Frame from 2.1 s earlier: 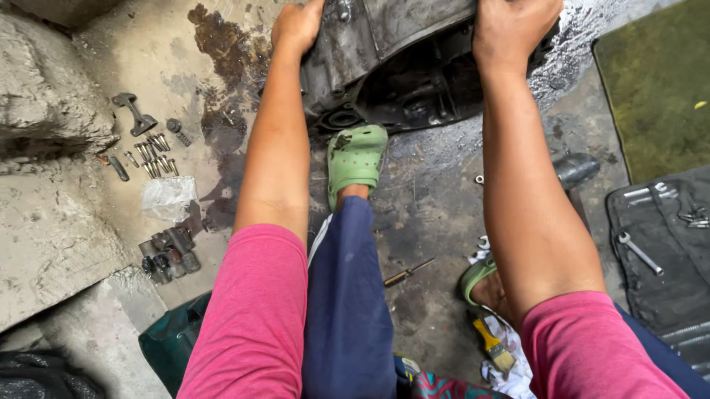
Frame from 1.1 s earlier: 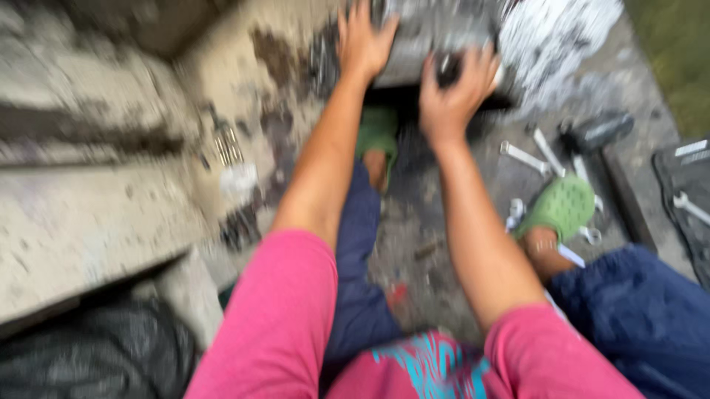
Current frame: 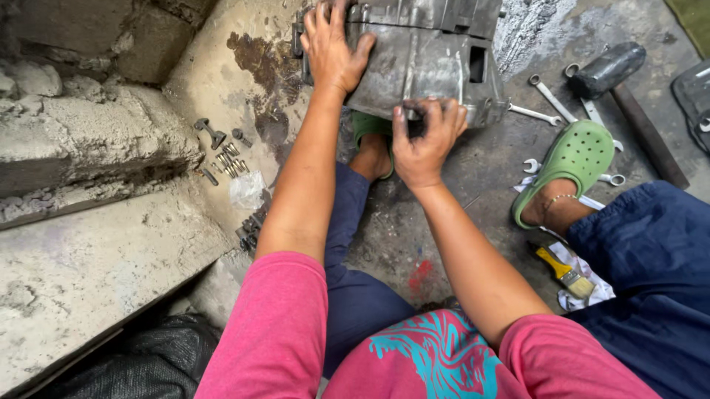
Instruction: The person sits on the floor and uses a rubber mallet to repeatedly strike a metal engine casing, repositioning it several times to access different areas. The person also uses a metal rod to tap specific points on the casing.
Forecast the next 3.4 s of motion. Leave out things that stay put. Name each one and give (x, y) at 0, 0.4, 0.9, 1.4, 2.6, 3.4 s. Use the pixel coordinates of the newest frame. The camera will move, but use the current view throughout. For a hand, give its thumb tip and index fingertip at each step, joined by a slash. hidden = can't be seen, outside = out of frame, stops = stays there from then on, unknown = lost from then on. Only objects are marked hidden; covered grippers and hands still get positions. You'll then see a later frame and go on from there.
gray metal engine casing: (410, 55) (407, 69) (404, 76) (397, 84) (403, 97) (412, 85)
left hand: (377, 32)/outside (377, 54)/(337, 20) (373, 86)/(321, 53) (359, 90)/(308, 64) (343, 151)/(373, 159) (363, 157)/(397, 156)
right hand: (396, 110)/(409, 106) (377, 147)/(388, 140) (366, 175)/(377, 167) (364, 182)/(373, 173) outside outside

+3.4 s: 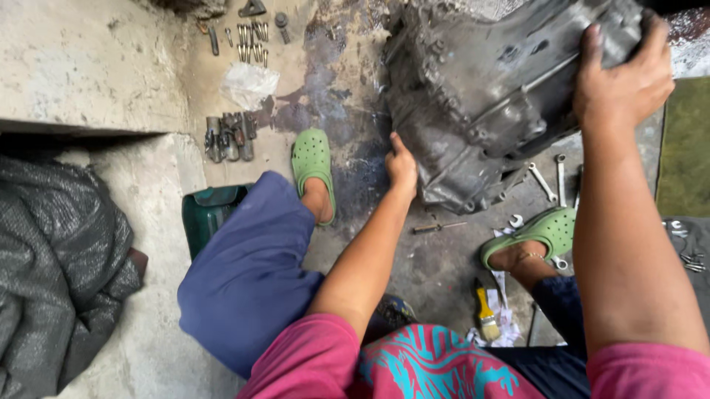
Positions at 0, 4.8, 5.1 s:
gray metal engine casing: (488, 94) (432, 114) (426, 98)
left hand: (392, 126)/(412, 147) (403, 53)/(414, 41) (349, 40)/(361, 34)
right hand: (594, 48)/(645, 17) (407, 126)/(447, 92) (407, 127)/(446, 88)

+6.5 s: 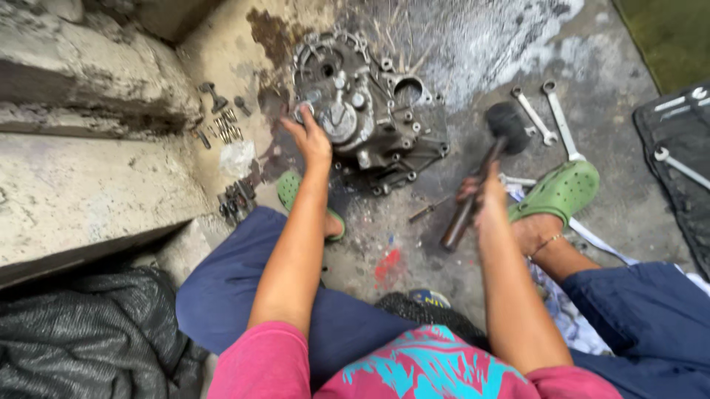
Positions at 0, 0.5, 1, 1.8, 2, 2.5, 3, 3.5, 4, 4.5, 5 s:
gray metal engine casing: (361, 111) (361, 112) (354, 113) (347, 118) (346, 121) (341, 116) (338, 120) (330, 116) stops
black rubber mallet: (491, 158) (495, 154) (436, 147) (536, 146) (423, 159) (423, 142) (425, 142) (401, 144) (403, 138) (512, 173) (429, 174)
left hand: (303, 103)/(275, 108) (297, 97)/(278, 110) (290, 101)/(270, 111) (276, 112)/(255, 119) (278, 116)/(258, 121) (273, 111)/(251, 116) (260, 116)/(241, 122) (251, 114)/(235, 117) (244, 115)/(229, 116) (245, 106)/(227, 111) (240, 112)/(224, 114)
right hand: (498, 151)/(473, 169) (483, 143)/(471, 161) (462, 146)/(449, 164) (476, 142)/(460, 159) (432, 170)/(426, 182) (424, 164)/(418, 168) (425, 168)/(417, 176) (403, 164)/(396, 168) (397, 171)/(389, 174) (481, 164)/(461, 177) (430, 178)/(423, 188)

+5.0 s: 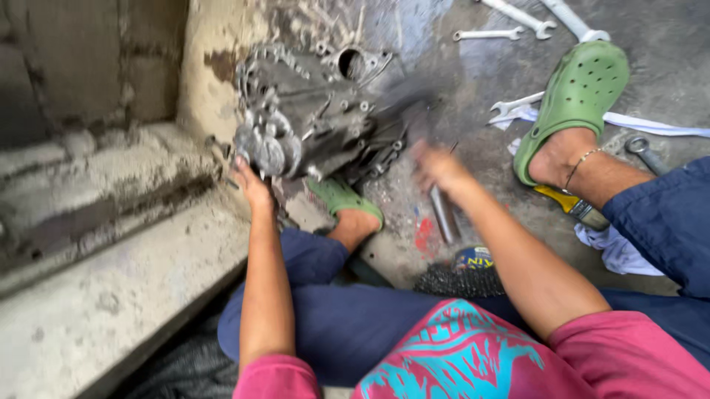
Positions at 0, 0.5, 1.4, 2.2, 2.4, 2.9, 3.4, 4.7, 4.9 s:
black rubber mallet: (419, 135) (419, 141) (431, 125) (566, 57) (613, 36) (440, 119) (409, 144) outside (484, 11)
right hand: (429, 133)/(429, 145) (435, 143)/(435, 157) (439, 135)/(438, 148) (546, 26)/(542, 61) (596, 4)/(579, 50) (427, 144)/(440, 143) (406, 135)/(422, 127) (473, 24)/(485, 32) (456, 3)/outside

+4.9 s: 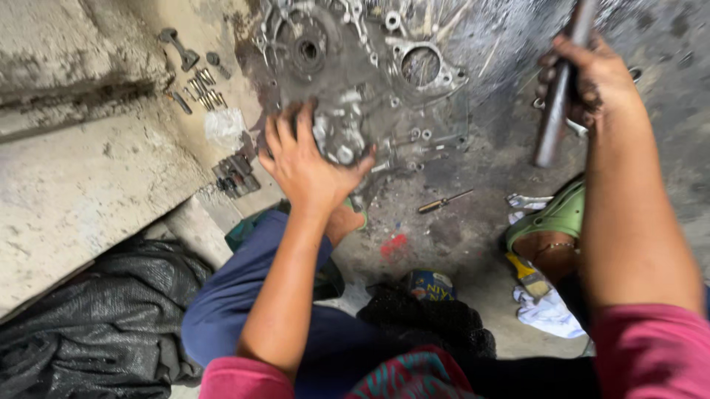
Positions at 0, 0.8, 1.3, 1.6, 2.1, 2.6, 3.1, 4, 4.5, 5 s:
gray metal engine casing: (349, 94) (341, 95) (330, 104) (342, 112) (349, 104) (339, 102) (335, 95) (331, 107) (323, 105) (322, 108)
black rubber mallet: (569, 72) outside outside outside outside (674, 243) (460, 149) outside (635, 131) (416, 119)
left hand: (369, 154)/(310, 103) (356, 167)/(287, 137) (298, 165)/(268, 151) (304, 157)/(295, 155) (302, 142)/(299, 143) (282, 136)/(284, 132) (267, 134)/(283, 133) (265, 138)/(280, 143) (259, 138)/(280, 141) (258, 147)/(267, 150)
right hand: (552, 47)/(562, 44) outside (702, 134)/(670, 162) (683, 125)/(646, 139) outside (640, 234)/(617, 254) (425, 180)/(417, 196) outside (612, 132)/(585, 154) (401, 150)/(393, 169)

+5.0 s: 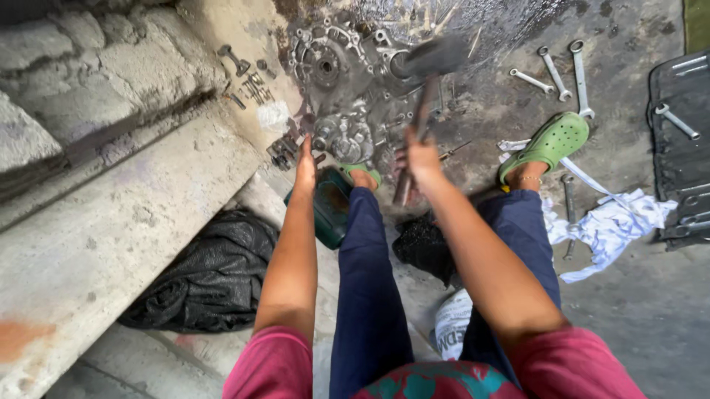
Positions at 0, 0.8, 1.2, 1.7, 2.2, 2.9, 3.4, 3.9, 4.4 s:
gray metal engine casing: (349, 94) (349, 95) (350, 99) (351, 94) (353, 90) (355, 92) (364, 93) stops
black rubber mallet: (426, 98) (414, 159) (589, 142) (556, 131) (573, 156) (681, 169) (432, 66) (490, 33) outside
left hand: (307, 133)/(309, 133) (291, 133)/(286, 138) (298, 131)/(291, 137) (300, 129)/(292, 134) (304, 128)/(295, 134) (334, 135)/(324, 132) (357, 142)/(347, 136) (354, 139)/(347, 133) (353, 138)/(341, 138)
right hand: (417, 122)/(412, 137) (415, 174)/(408, 185) (542, 150)/(513, 163) (525, 143)/(502, 159) (551, 165)/(528, 173) (698, 109)/(651, 136) (459, 63)/(463, 87) outside/(513, 30) outside/(559, 1)

